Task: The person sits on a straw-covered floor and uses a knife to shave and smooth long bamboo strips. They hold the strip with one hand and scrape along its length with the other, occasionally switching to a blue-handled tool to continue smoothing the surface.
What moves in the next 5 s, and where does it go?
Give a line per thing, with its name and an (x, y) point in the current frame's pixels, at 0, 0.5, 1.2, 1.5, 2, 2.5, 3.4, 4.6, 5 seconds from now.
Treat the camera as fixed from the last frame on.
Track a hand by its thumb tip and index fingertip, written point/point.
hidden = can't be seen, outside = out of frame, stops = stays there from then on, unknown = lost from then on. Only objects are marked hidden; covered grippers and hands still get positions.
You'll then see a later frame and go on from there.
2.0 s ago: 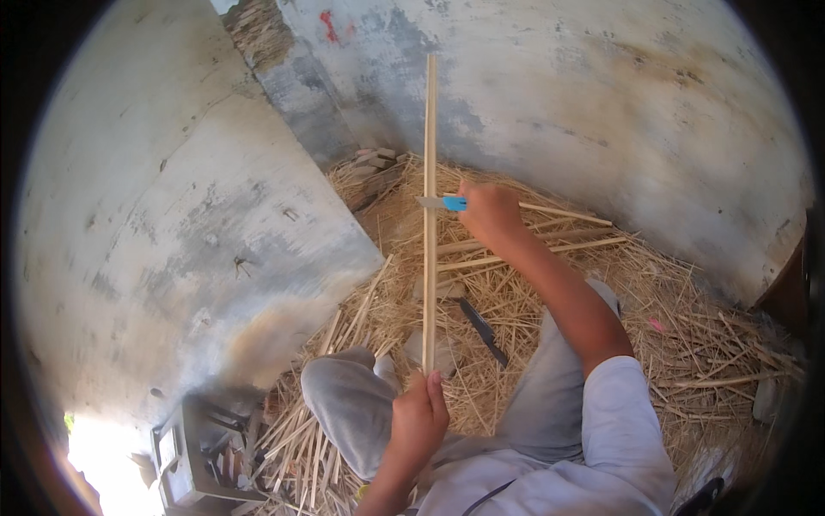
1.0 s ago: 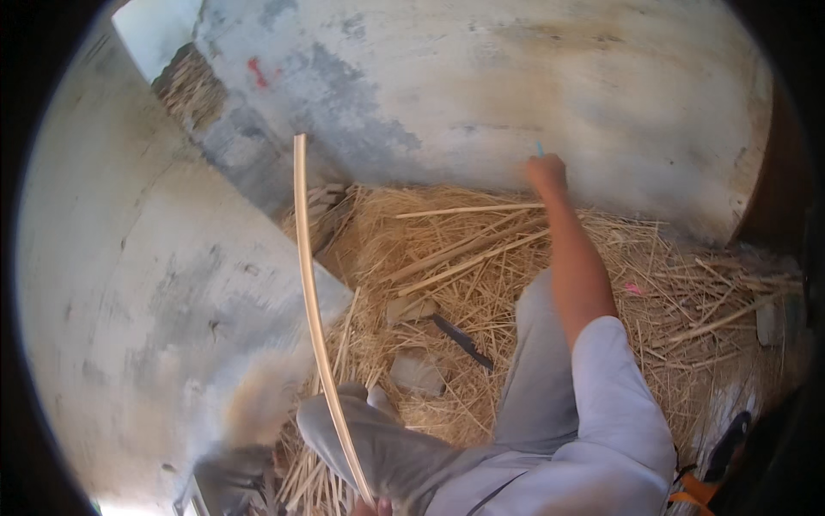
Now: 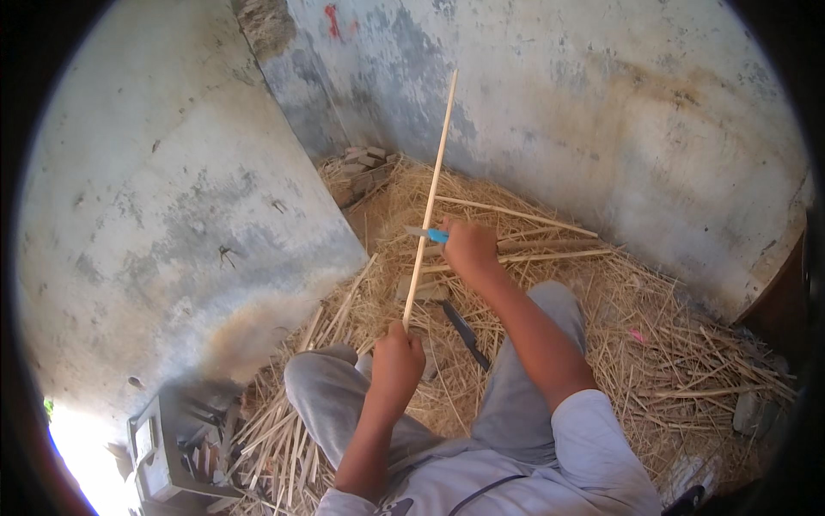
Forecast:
long bamboo strip: (428, 217) (464, 322) (421, 233) (424, 221) (458, 309) (394, 248) (437, 314) (413, 289) (408, 326)
blue-handled utility knife: (437, 236) (531, 178) (436, 267) (436, 249) (538, 182) (408, 289) (555, 188) (459, 168) (506, 171)
left hand: (411, 335)/(405, 338) (402, 461)/(392, 461) (405, 330)/(396, 348) (420, 325)/(412, 342) (395, 457)/(385, 466) (390, 346)/(390, 359) (369, 487)/(359, 474) (382, 438)/(383, 451) (376, 462)/(372, 457)
right hand: (443, 228)/(452, 241) (532, 192)/(532, 202) (435, 257)/(445, 266) (443, 236)/(451, 250) (537, 195)/(539, 206) (412, 277)/(420, 278) (552, 199)/(552, 207) (470, 183)/(474, 190) (498, 176)/(507, 189)

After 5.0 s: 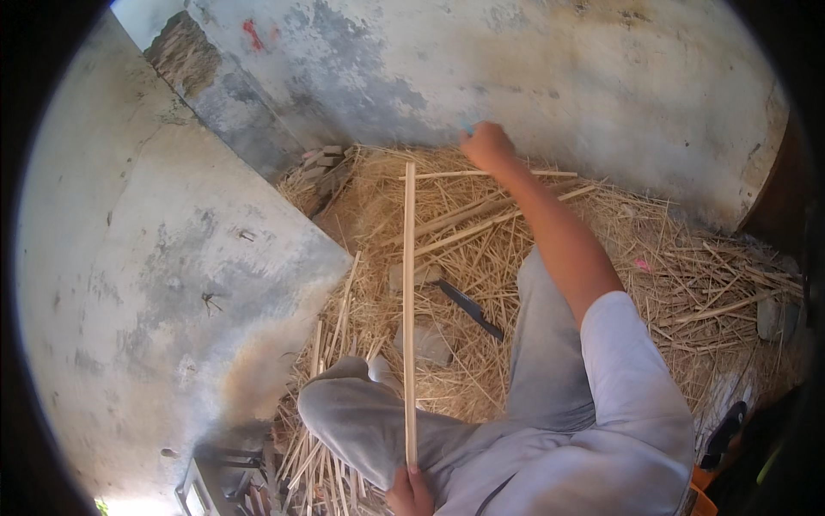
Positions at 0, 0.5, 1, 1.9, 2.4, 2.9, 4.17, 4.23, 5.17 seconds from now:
long bamboo strip: (409, 320) (376, 281) (410, 273) (388, 322) (365, 280) (374, 254) (393, 300) (393, 301) (414, 313)
blue-handled utility knife: (469, 130) (396, 232) (456, 139) (413, 183) (392, 225) (391, 201) (400, 216) (399, 223) (439, 144)
left hand: (416, 468)/(411, 463) (392, 441)/(399, 453) (401, 469)/(394, 469) (372, 352)/(351, 345) (364, 288)/(384, 316) (378, 259)/(394, 292) (393, 312)/(406, 335) (392, 310)/(405, 333) (411, 325)/(420, 342)
right hand: (461, 138)/(475, 149) (411, 229)/(413, 224) (465, 159)/(471, 164) (382, 200)/(395, 228) (401, 218)/(407, 217) (409, 192)/(412, 195) (412, 222)/(419, 219) (415, 228)/(421, 225) (446, 161)/(452, 167)

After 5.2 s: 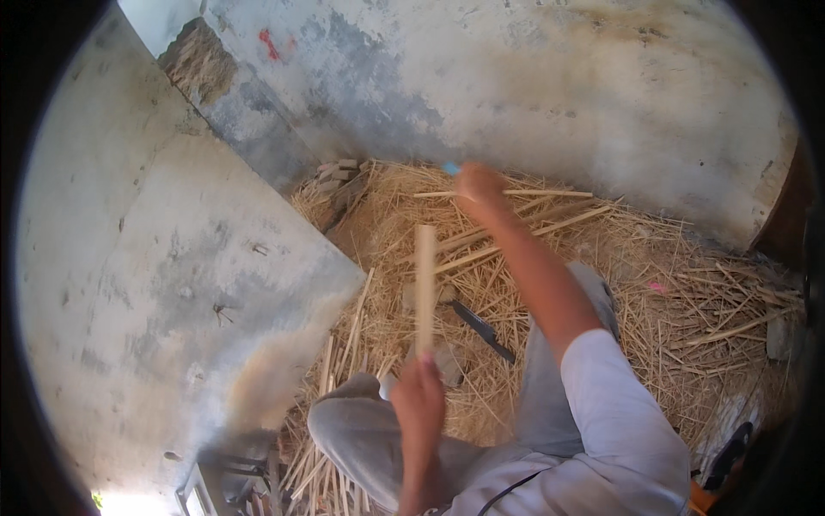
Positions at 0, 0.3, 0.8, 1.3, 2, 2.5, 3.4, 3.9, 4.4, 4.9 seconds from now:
long bamboo strip: (424, 342) (399, 339) (431, 343) (430, 352) (355, 270) (350, 255) (484, 228) (361, 270) (373, 273) (424, 213)
blue-handled utility knife: (451, 169) (441, 185) (464, 174) (469, 183) (388, 316) (397, 290) (477, 147) (404, 312) (406, 287) (490, 151)
left hand: (421, 354)/(429, 370) (403, 347)/(418, 364) (382, 417)/(362, 406) (432, 511)/(412, 508) (391, 395)/(401, 405) (393, 351)/(402, 362) (468, 379)/(468, 388) (415, 369)/(426, 376) (421, 370)/(431, 379) (442, 382)/(450, 393)
right hand: (458, 186)/(464, 192) (423, 191)/(438, 211) (430, 174)/(435, 194) (446, 166)/(442, 186) (397, 308)/(392, 298) (402, 275)/(405, 274) (467, 162)/(472, 175) (407, 302)/(414, 299) (420, 279)/(423, 278) (495, 166)/(499, 171)

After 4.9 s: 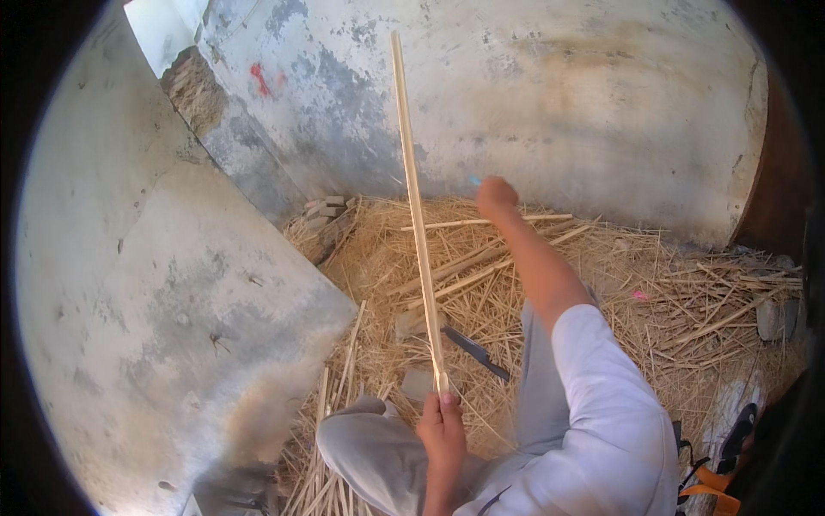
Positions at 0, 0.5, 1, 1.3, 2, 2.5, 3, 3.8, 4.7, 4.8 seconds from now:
long bamboo strip: (420, 239) (406, 257) (434, 275) (439, 305) (324, 309) (341, 370) (336, 371) (332, 420) (408, 383) (407, 385)
blue-handled utility knife: (476, 182) (432, 287) (441, 215) (483, 168) (414, 332) (407, 371) (415, 369) (443, 381) (407, 363) (407, 366)
left hand: (446, 394)/(453, 406) (444, 387)/(452, 398) (466, 418)/(469, 429) (449, 486)/(448, 480) (417, 410)/(429, 410) (403, 413)/(411, 405) (389, 408)/(389, 407) (346, 433)/(320, 397) (406, 381)/(419, 384) (407, 381)/(419, 385)
right hand: (481, 196)/(484, 200) (447, 277)/(447, 274) (463, 213)/(465, 214) (492, 180)/(497, 185) (392, 371)/(393, 368) (392, 400)/(392, 396) (402, 398)/(400, 393) (434, 402)/(427, 395) (413, 363)/(419, 356) (417, 363)/(420, 357)

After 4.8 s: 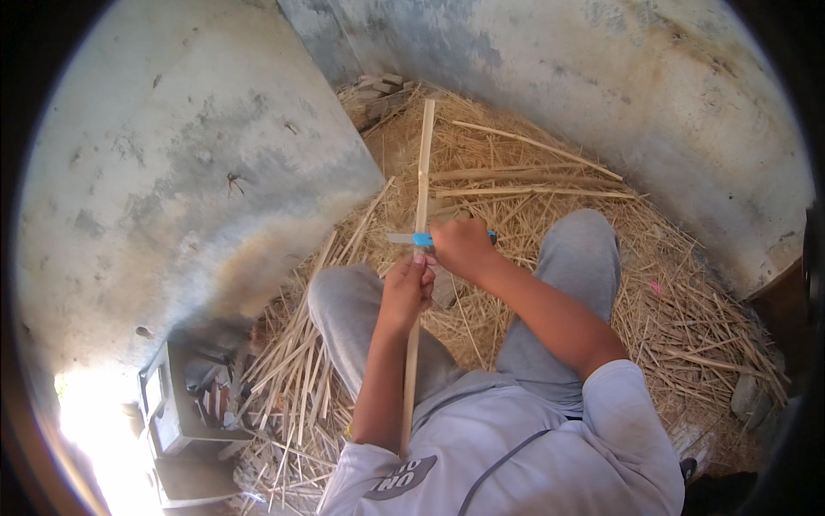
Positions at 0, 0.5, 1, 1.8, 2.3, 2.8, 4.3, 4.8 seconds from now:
long bamboo strip: (419, 258) (411, 261) (422, 263) (414, 266) (417, 271) (425, 266) (424, 287) (433, 291)
blue-handled utility knife: (424, 240) (429, 236) (439, 210) (429, 245) (432, 241) (446, 212) (446, 228) (449, 233)
left hand: (420, 253)/(430, 262) (413, 255)/(421, 268) (424, 258)/(429, 269) (416, 263)/(424, 276) (421, 266)/(428, 280) (426, 266)/(432, 281) (423, 307)/(429, 324) (431, 310)/(436, 326)
right hand: (435, 240)/(441, 236) (447, 235)/(450, 236) (454, 209)/(456, 210) (449, 242)/(452, 243) (451, 239)/(452, 238) (452, 228)/(462, 231) (453, 222)/(467, 237) (454, 229)/(469, 247)

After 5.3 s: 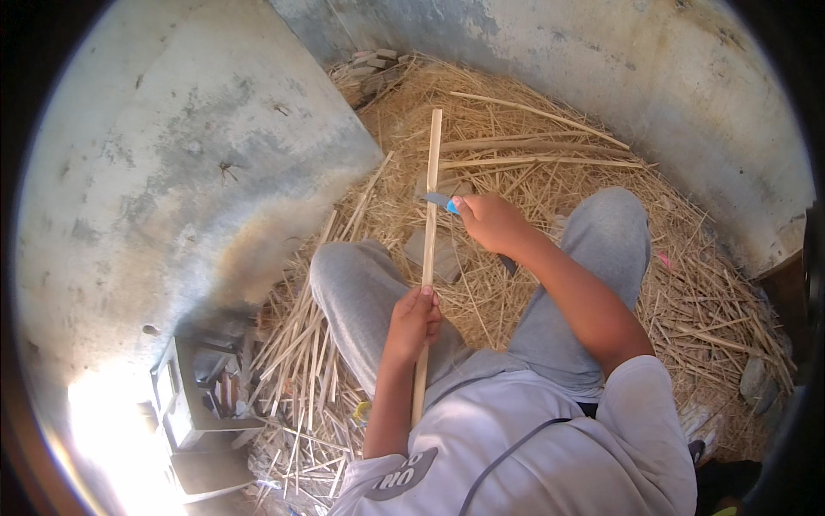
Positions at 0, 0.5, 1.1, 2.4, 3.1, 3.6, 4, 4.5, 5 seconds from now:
long bamboo strip: (428, 267) (428, 272) (428, 269) (417, 266) (423, 262) (429, 252) (432, 245) (462, 267) (443, 250)
blue-handled utility knife: (452, 206) (444, 218) (448, 210) (436, 256) (438, 211) (449, 182) (453, 172) (460, 178) (468, 184)
left hand: (428, 286)/(434, 302) (430, 284)/(436, 300) (431, 285)/(436, 299) (417, 281)/(424, 296) (422, 284)/(429, 301) (427, 287)/(435, 307) (428, 286)/(435, 308) (446, 323)/(459, 333) (438, 295)/(437, 305)
right hand: (458, 200)/(473, 221) (449, 209)/(460, 228) (453, 207)/(466, 213) (437, 262)/(454, 253) (438, 214)/(455, 228) (450, 189)/(471, 189) (455, 180)/(473, 168) (531, 87)/(536, 110) (468, 194)/(490, 191)

